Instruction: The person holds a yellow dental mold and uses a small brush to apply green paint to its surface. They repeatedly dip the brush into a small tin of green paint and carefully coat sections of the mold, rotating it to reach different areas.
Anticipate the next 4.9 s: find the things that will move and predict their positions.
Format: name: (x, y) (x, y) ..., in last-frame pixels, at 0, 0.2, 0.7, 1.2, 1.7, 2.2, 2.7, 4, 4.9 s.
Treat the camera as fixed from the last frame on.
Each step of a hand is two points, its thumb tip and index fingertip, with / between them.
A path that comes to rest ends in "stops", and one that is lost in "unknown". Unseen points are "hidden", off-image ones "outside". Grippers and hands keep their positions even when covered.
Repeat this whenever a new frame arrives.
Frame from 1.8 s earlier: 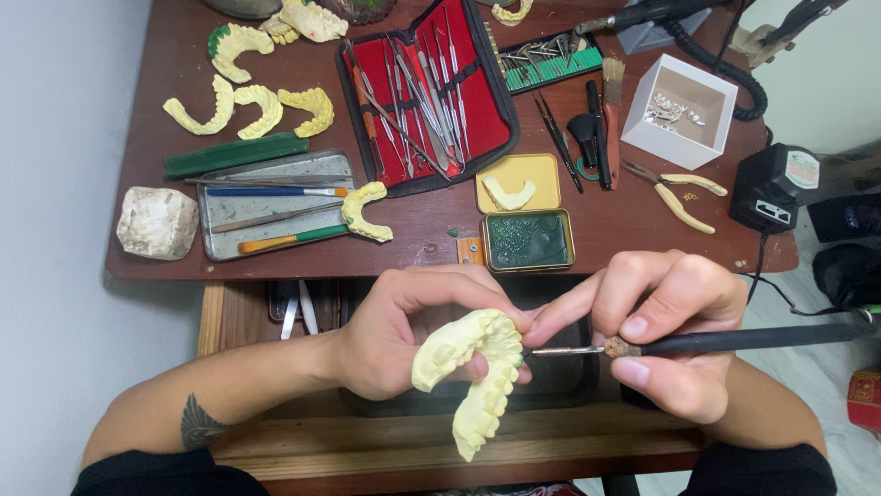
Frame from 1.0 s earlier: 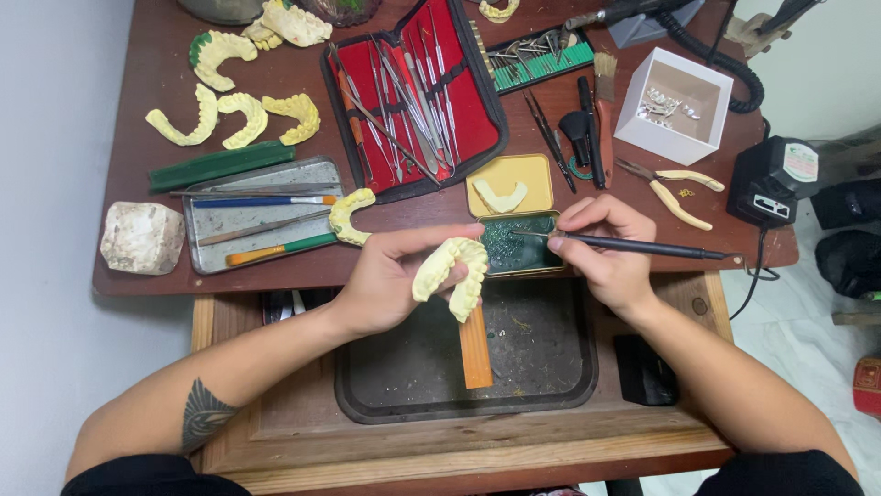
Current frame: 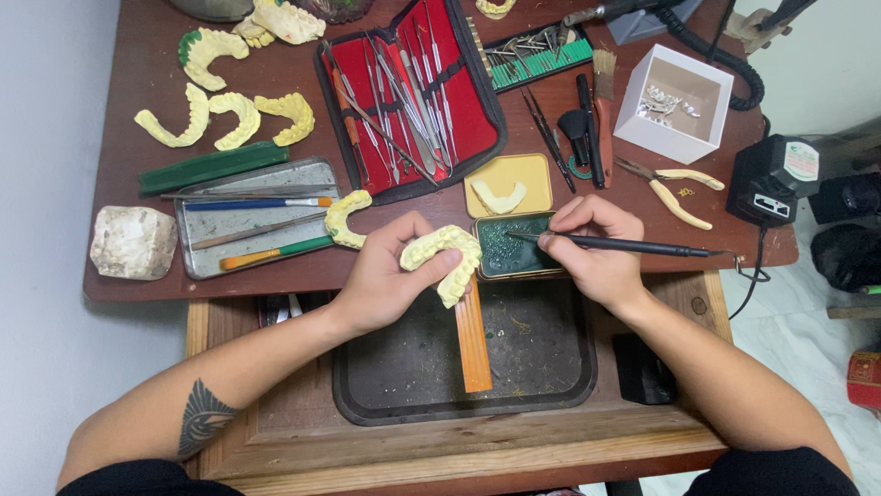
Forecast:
yellow full-arch dental mold: (449, 254) (449, 254) (457, 262) (459, 264) stops
left hand: (452, 253)/(440, 254) (459, 248)/(447, 256) (461, 265)/(452, 237) (463, 262)/(468, 224) (466, 269)/(470, 227) (465, 270)/(468, 231) stops

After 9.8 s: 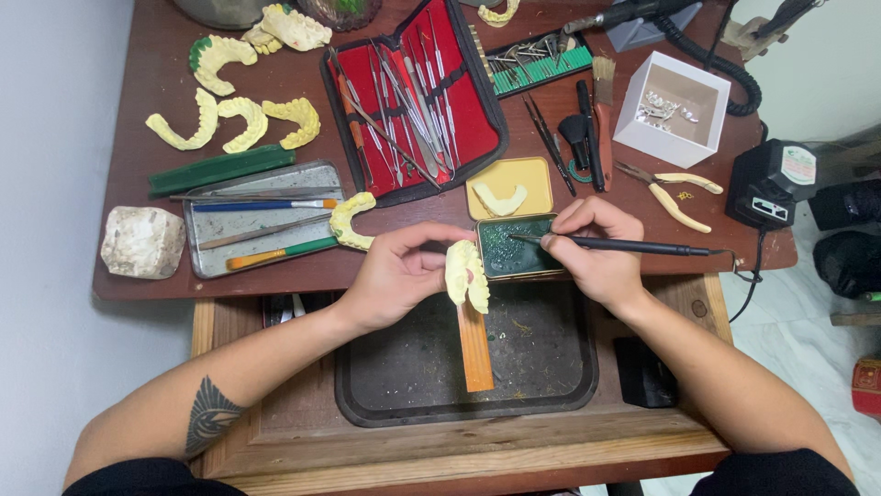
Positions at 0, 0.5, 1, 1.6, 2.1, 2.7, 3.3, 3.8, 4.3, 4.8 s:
yellow full-arch dental mold: (467, 269) (467, 269) (466, 270) (467, 270) (467, 269) (470, 284) (521, 335) (549, 371) (557, 416) (544, 393)
black-handled metal-tipped wax pen: (615, 245) (615, 244) (615, 245) (616, 245) (615, 244) (679, 286) (760, 354) (820, 402) (839, 426) (813, 399)
left hand: (466, 277)/(470, 233) (466, 276)/(471, 232) (467, 277)/(471, 233) (467, 276)/(471, 232) (467, 277)/(471, 232) (476, 301)/(472, 254) (543, 340)/(511, 288) (575, 377)/(543, 331) (574, 428)/(545, 370) (560, 409)/(528, 349)
right hand: (544, 234)/(556, 235) (542, 235)/(553, 234) (543, 235)/(553, 234) (543, 235)/(554, 236) (542, 236)/(555, 235) (601, 270)/(633, 255) (694, 349)/(761, 326) (748, 390)/(819, 372) (754, 403)/(820, 393) (706, 383)/(769, 369)

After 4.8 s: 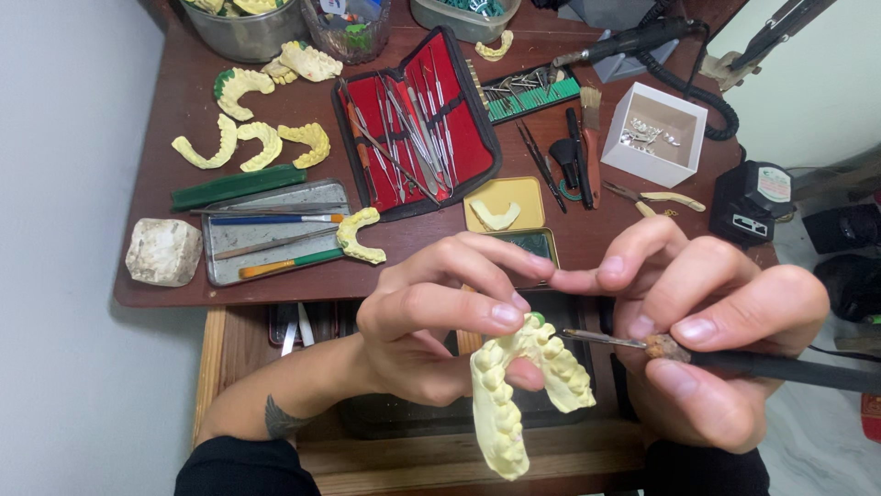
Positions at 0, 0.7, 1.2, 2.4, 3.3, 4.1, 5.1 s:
yellow full-arch dental mold: (520, 364) (520, 373) (521, 376) (520, 377) (520, 375) (515, 379) (509, 379)
black-handled metal-tipped wax pen: (743, 362) (736, 363) (738, 366) (733, 372) (731, 370) (739, 375) (737, 379)
left hand: (537, 382)/(505, 322) (542, 395)/(515, 329) (544, 398)/(515, 339) (540, 397)/(513, 332) (541, 397)/(512, 342) (535, 385)/(514, 348) (535, 376)/(515, 355)
right hand: (662, 358)/(705, 337) (663, 359)/(698, 345) (656, 363)/(700, 344) (651, 364)/(692, 351) (648, 361)/(693, 347) (656, 371)/(701, 352) (658, 370)/(695, 357)

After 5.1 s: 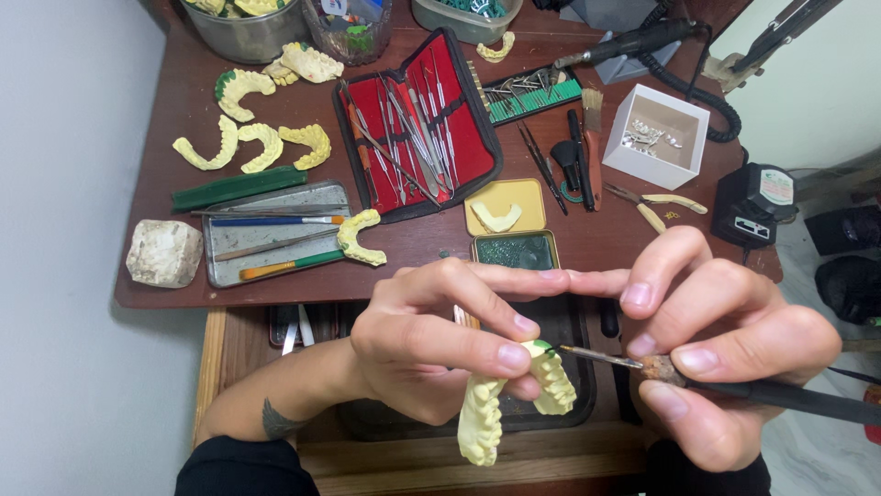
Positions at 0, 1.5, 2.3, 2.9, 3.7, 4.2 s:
yellow full-arch dental mold: (509, 386) (508, 399) (508, 401) (511, 402) (516, 402) (531, 404)
black-handled metal-tipped wax pen: (741, 387) (753, 404) (748, 411) (748, 412) (753, 404) (753, 413)
left hand: (536, 382)/(516, 362) (515, 400)/(510, 398) (512, 403)/(513, 404) (521, 392)/(516, 409) (523, 403)/(519, 416) (523, 403)/(521, 434)
right hand: (660, 376)/(697, 365) (680, 399)/(717, 391) (672, 410)/(713, 398) (675, 413)/(716, 400) (682, 402)/(720, 394) (674, 416)/(713, 409)

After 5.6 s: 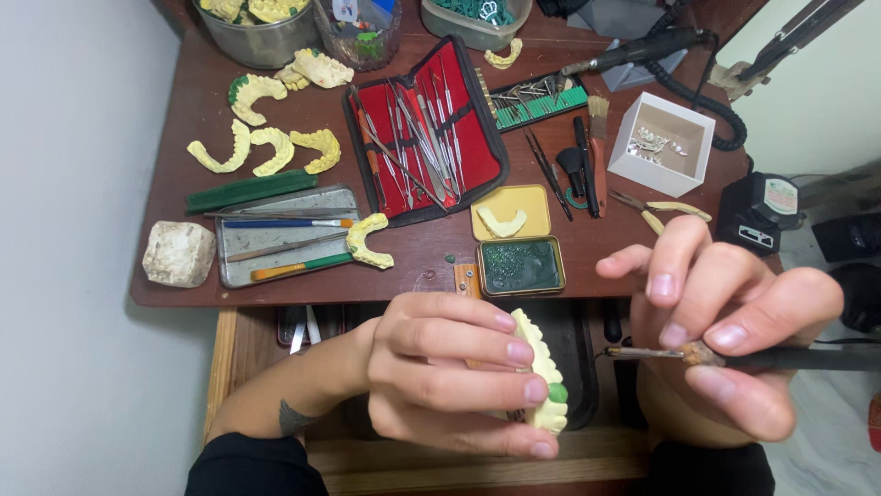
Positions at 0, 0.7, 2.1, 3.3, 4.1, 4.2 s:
yellow full-arch dental mold: (541, 375) (456, 325) (471, 372) (443, 196) (453, 188) (453, 188)
black-handled metal-tipped wax pen: (757, 358) (741, 296) (688, 243) (613, 258) (624, 259) (625, 258)
left hand: (555, 447)/(549, 444) (494, 341)/(468, 293) (500, 381)/(438, 324) (454, 211)/(417, 143) (466, 199)/(449, 151) (468, 197)/(449, 153)
right hand: (697, 366)/(734, 345) (675, 292)/(707, 270) (599, 234)/(623, 217) (544, 249)/(557, 248) (556, 260)/(573, 260) (557, 260)/(573, 261)

